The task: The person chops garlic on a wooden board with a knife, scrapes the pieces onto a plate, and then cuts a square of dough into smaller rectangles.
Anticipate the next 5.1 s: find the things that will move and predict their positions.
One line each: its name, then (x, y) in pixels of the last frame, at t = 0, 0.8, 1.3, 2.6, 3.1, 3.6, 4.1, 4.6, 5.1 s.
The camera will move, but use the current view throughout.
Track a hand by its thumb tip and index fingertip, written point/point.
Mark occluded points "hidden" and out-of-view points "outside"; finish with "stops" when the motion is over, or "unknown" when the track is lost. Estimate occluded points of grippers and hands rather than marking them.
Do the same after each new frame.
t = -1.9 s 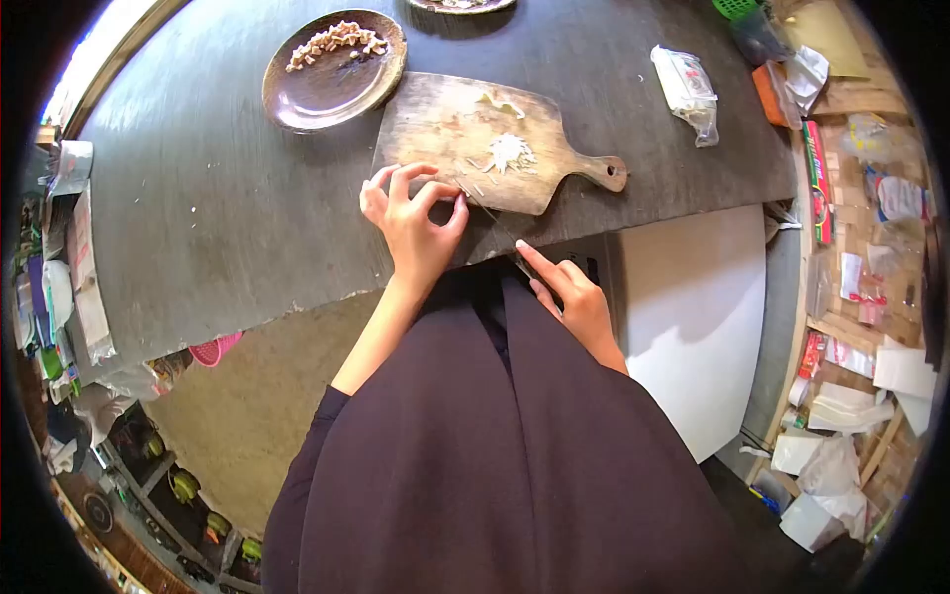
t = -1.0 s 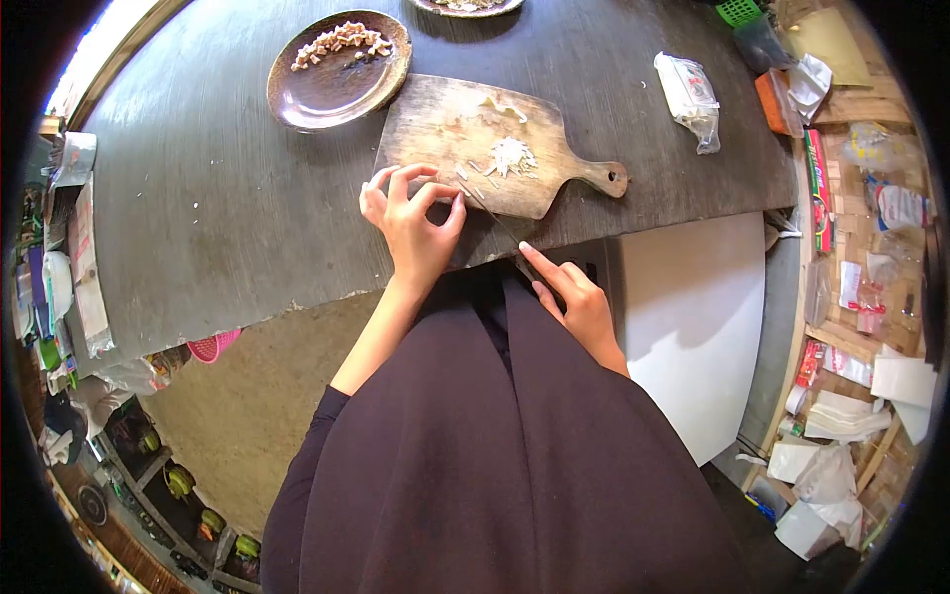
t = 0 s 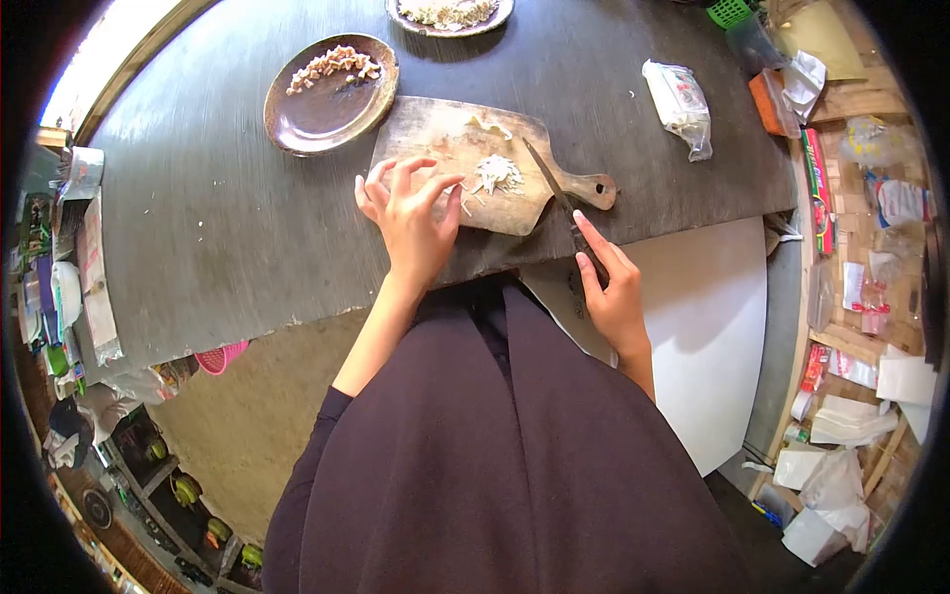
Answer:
dark-handled kitchen knife: (568, 211) (594, 187) (515, 226) (538, 189) (534, 187) (528, 199) (530, 214) (507, 229) (496, 236)
pale garlic piece: (490, 126) (427, 146) (382, 163) (437, 175) (436, 178) (442, 183) (443, 188) (430, 184) (430, 184)
left hand: (454, 191)/(456, 184) (453, 134)/(440, 132) (367, 174)/(365, 175) (431, 201)/(416, 184) (432, 191)/(425, 183) (425, 191)/(432, 178) (435, 201)/(431, 190) (426, 196)/(420, 192) (424, 199)/(418, 193)
right hand: (579, 256)/(577, 216) (603, 214)/(598, 171) (551, 250)/(524, 219) (577, 223)/(553, 189) (570, 224)/(547, 185) (558, 233)/(539, 195) (556, 249)/(537, 210) (536, 266)/(516, 226) (517, 279)/(500, 237)

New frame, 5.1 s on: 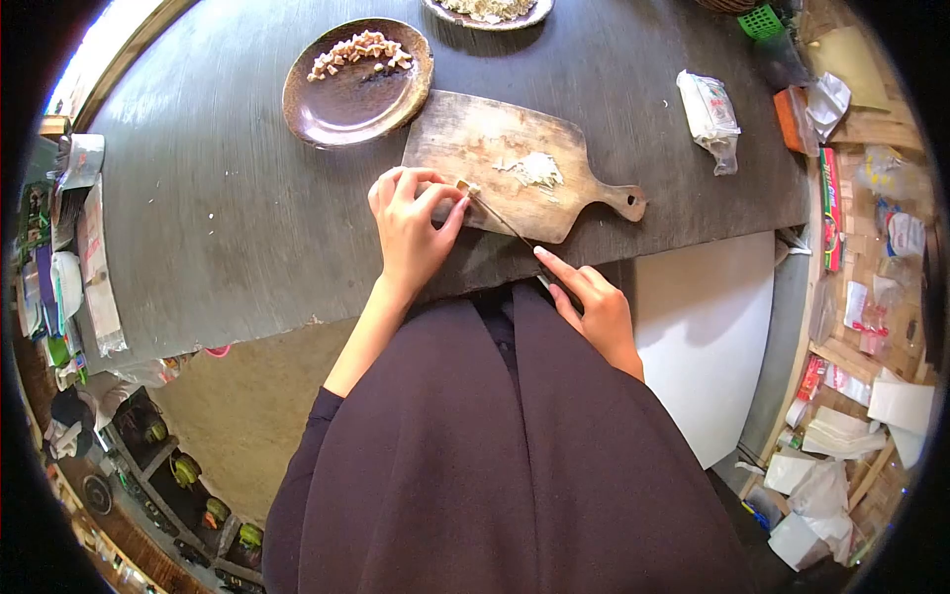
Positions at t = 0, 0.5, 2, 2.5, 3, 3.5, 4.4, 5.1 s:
dark-handled kitchen knife: (533, 248) (521, 247) (560, 244) (556, 253) (559, 256) (570, 258) (570, 255) (590, 255)
left hand: (458, 203)/(454, 197) (461, 209)/(458, 200) (483, 186)/(481, 182) (490, 207)/(489, 200) (492, 219)/(493, 213) (496, 223)/(494, 218) (505, 198)/(505, 193) (499, 205)/(499, 193)
right hand: (550, 291)/(538, 250) (537, 287)/(527, 249) (570, 284)/(569, 239) (569, 295)/(566, 253) (572, 298)/(566, 254) (583, 301)/(580, 257) (582, 297)/(579, 255) (600, 294)/(599, 252)

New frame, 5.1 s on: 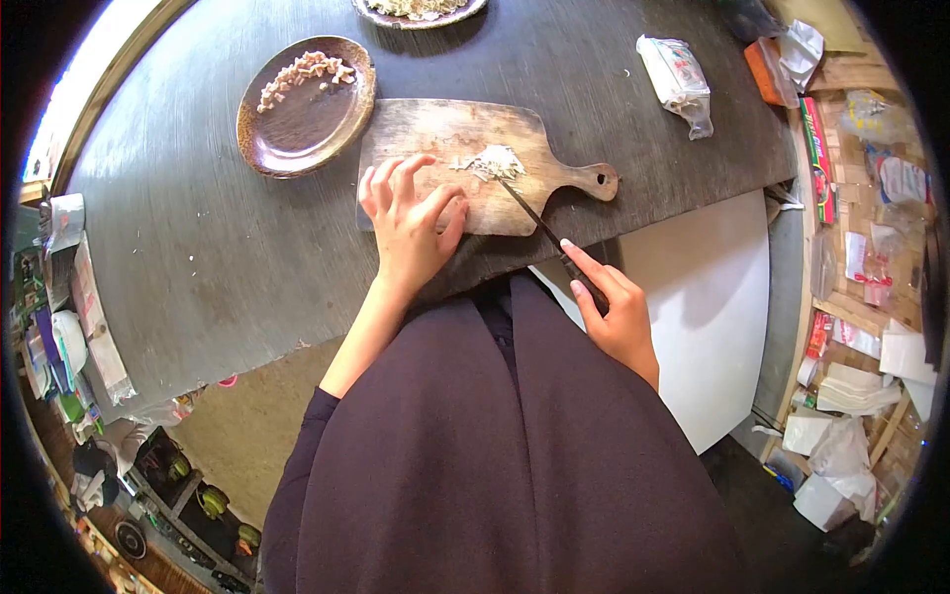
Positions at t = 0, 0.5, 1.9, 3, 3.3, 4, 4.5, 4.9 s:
dark-handled kitchen knife: (560, 245) (533, 256) (513, 250) (504, 244) (525, 252) (520, 251) (514, 246) (532, 233)
left hand: (460, 206)/(458, 195) (455, 219)/(456, 202) (454, 238)/(454, 209) stops
right hand: (577, 284)/(568, 241) (550, 295)/(540, 255) (536, 284)/(519, 248) (527, 279)/(510, 241) (547, 286)/(531, 252) (546, 285)/(527, 252) (539, 282)/(521, 246) (554, 271)/(537, 232)

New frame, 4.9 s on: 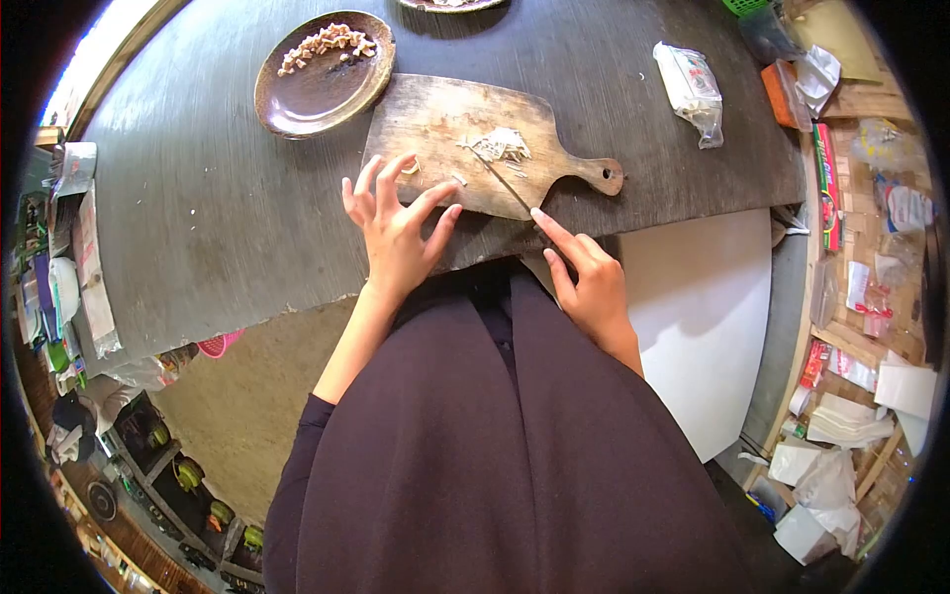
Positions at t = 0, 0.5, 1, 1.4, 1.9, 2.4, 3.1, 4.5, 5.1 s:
dark-handled kitchen knife: (531, 214) (537, 217) (541, 220) (545, 227) (538, 228) (536, 229) (524, 227) (506, 227) (506, 225)
pale garlic piece: (411, 168) (411, 167) (432, 161) (432, 183) (444, 174) (437, 174) (448, 177) stops
left hand: (453, 210)/(451, 188) (407, 185)/(407, 169) (422, 168)/(420, 160) (443, 192)/(440, 172) (439, 179)/(438, 166) (433, 183)/(430, 177) (451, 179)/(447, 175) (443, 194)/(449, 178) (443, 195)/(449, 178)
right hand: (550, 257)/(537, 213) (551, 259)/(540, 216) (556, 264)/(549, 220) (559, 270)/(554, 225) (554, 271)/(546, 228) (552, 272)/(544, 227) (540, 269)/(529, 224) (522, 268)/(510, 227) (522, 266)/(510, 226)

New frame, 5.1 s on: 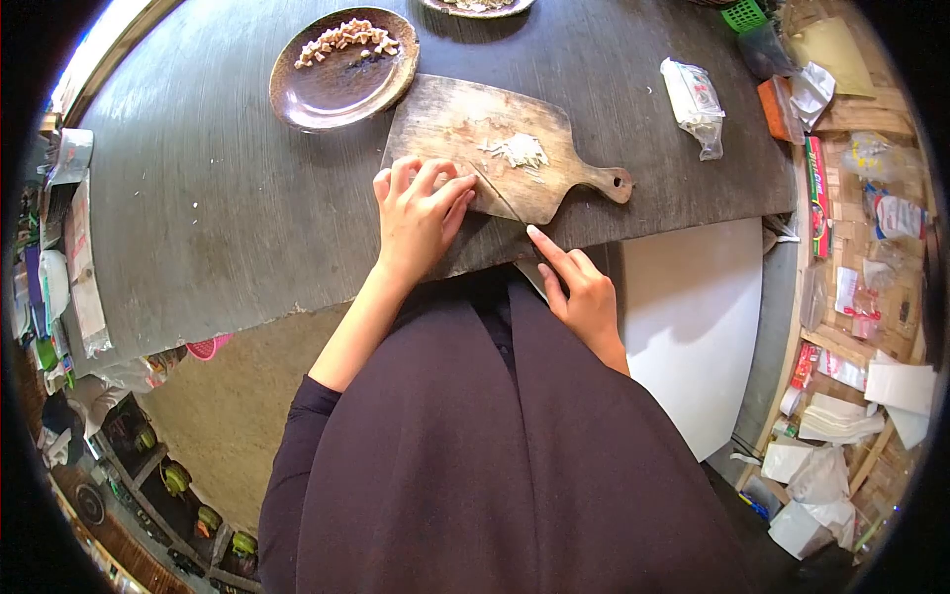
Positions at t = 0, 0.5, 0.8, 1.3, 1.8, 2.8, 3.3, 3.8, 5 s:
left hand: (465, 197)/(472, 180) (462, 198)/(472, 181) (462, 199)/(469, 182) (462, 198)/(468, 182) (464, 204)/(468, 185) (464, 207)/(466, 189) (464, 209)/(465, 188) (464, 212)/(466, 190) (461, 221)/(463, 193)

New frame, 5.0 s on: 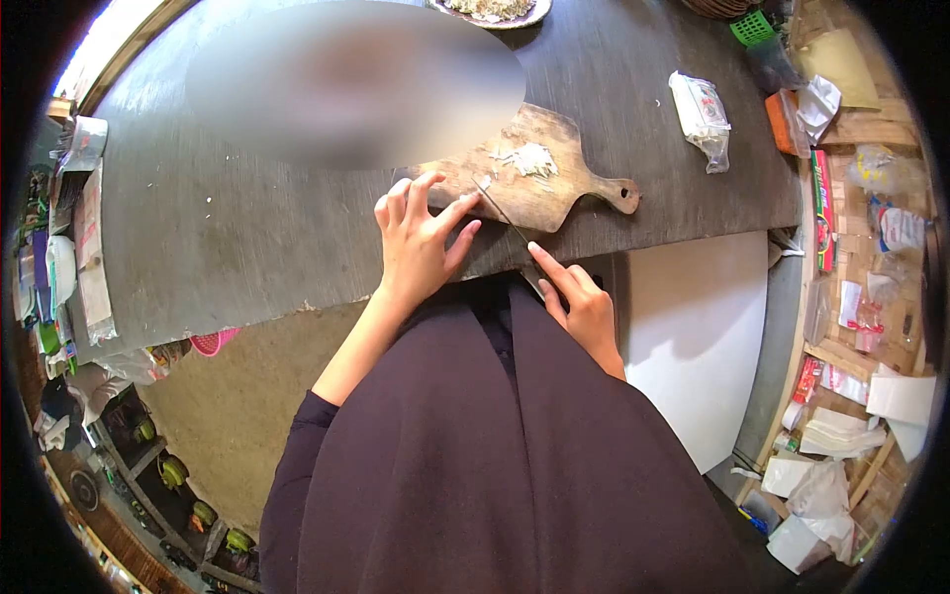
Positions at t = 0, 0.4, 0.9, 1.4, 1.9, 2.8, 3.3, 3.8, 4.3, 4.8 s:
dark-handled kitchen knife: (527, 244) (526, 241) (549, 243) (565, 229) (577, 246) (571, 251) stops
pale garlic piece: (482, 187) (482, 187) (477, 194) (477, 197) (490, 205) (507, 192) stops
left hand: (471, 226)/(474, 199) (470, 228)/(475, 198) (466, 222)/(471, 200) (468, 219)/(474, 202) (481, 225)/(486, 208) (497, 202)/(494, 184) (487, 205)/(494, 196) (482, 224)/(499, 201) (493, 225)/(500, 199) (511, 229)/(518, 196)
right hand: (541, 284)/(533, 245) (536, 280)/(531, 241) (560, 283)/(554, 244) (576, 269)/(570, 229) (586, 286)/(584, 246) unknown

